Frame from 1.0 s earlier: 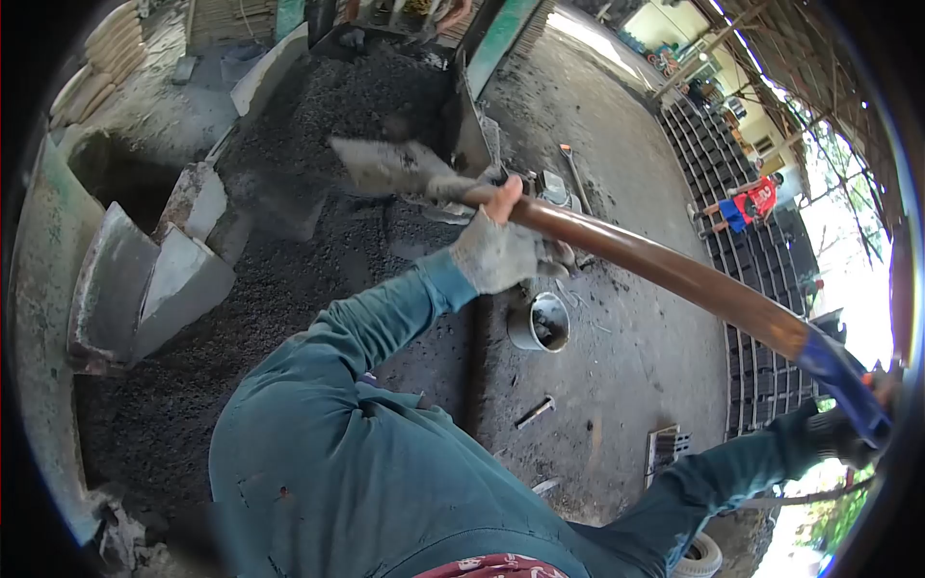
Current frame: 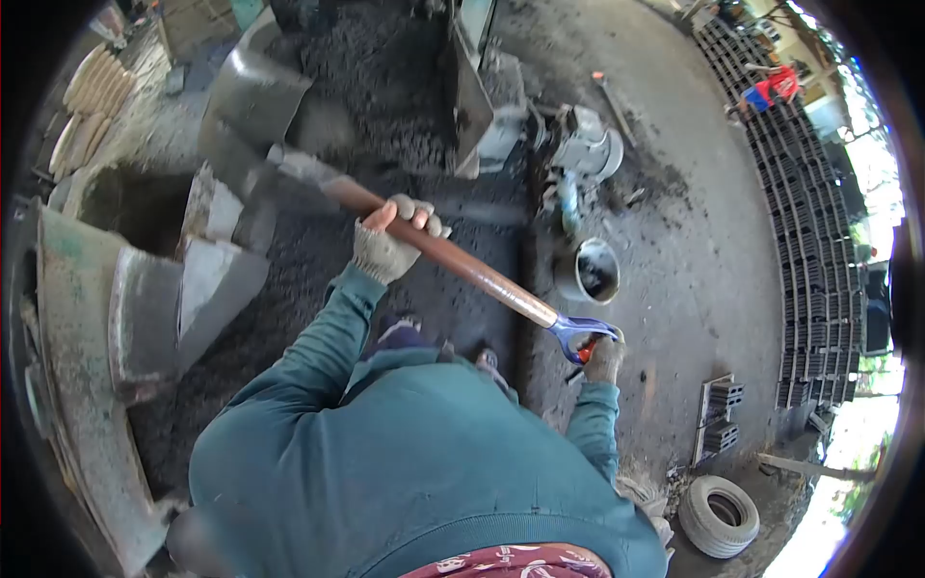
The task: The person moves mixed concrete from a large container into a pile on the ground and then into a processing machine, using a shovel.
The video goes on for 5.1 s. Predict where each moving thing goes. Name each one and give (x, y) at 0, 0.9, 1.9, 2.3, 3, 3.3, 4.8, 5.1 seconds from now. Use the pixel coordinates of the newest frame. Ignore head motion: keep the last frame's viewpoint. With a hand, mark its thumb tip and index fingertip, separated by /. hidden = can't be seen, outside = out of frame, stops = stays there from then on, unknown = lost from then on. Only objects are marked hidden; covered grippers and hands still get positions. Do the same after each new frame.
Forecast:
shovel with wooden shaft and blue D-grip: (434, 249) (491, 301) (486, 266) (476, 232) (474, 288) (466, 289) (462, 356) (445, 387)
left hand: (391, 203)/(402, 218) (501, 315)/(498, 320) (490, 291)/(486, 290) (470, 243)/(467, 245) (473, 310)/(472, 311) (462, 318)/(465, 326) (475, 375)/(472, 376) (486, 407)/(485, 412)
right hand: (599, 333)/(600, 324) (581, 379)/(581, 386) (535, 345)/(534, 346) (506, 290)/(506, 292) (516, 357)/(516, 356) (492, 345)/(491, 347) (524, 447)/(528, 446) (554, 485)/(556, 484)

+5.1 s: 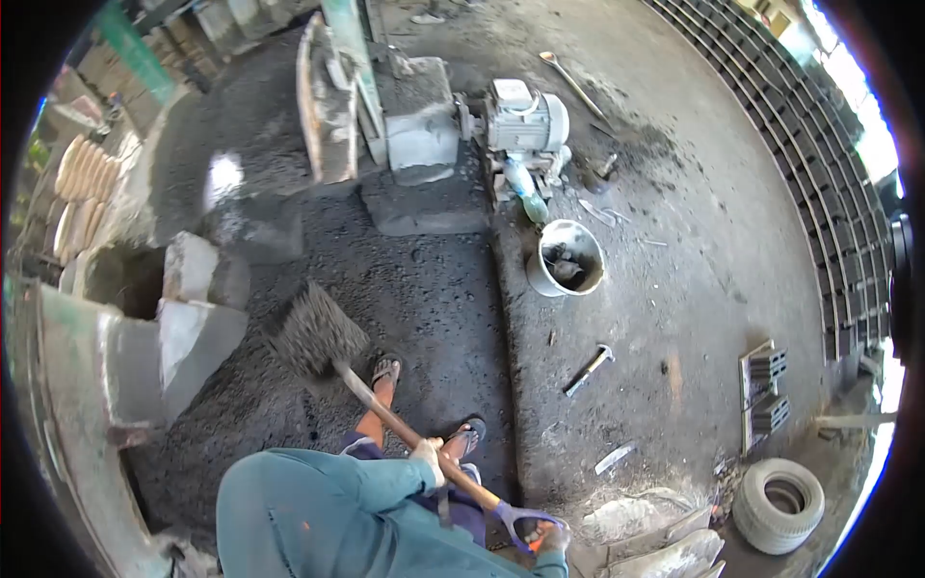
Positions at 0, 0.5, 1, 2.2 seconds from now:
shovel with wooden shaft and blue D-grip: (387, 418) (400, 427) (365, 357) (372, 306)
left hand: (438, 437)/(438, 444) (448, 453)/(443, 456) (385, 380)/(385, 388) (361, 336)/(357, 352)
right hand: (539, 523)/(543, 521) (535, 544)/(538, 542) (401, 440)/(408, 438) (398, 372)/(403, 369)

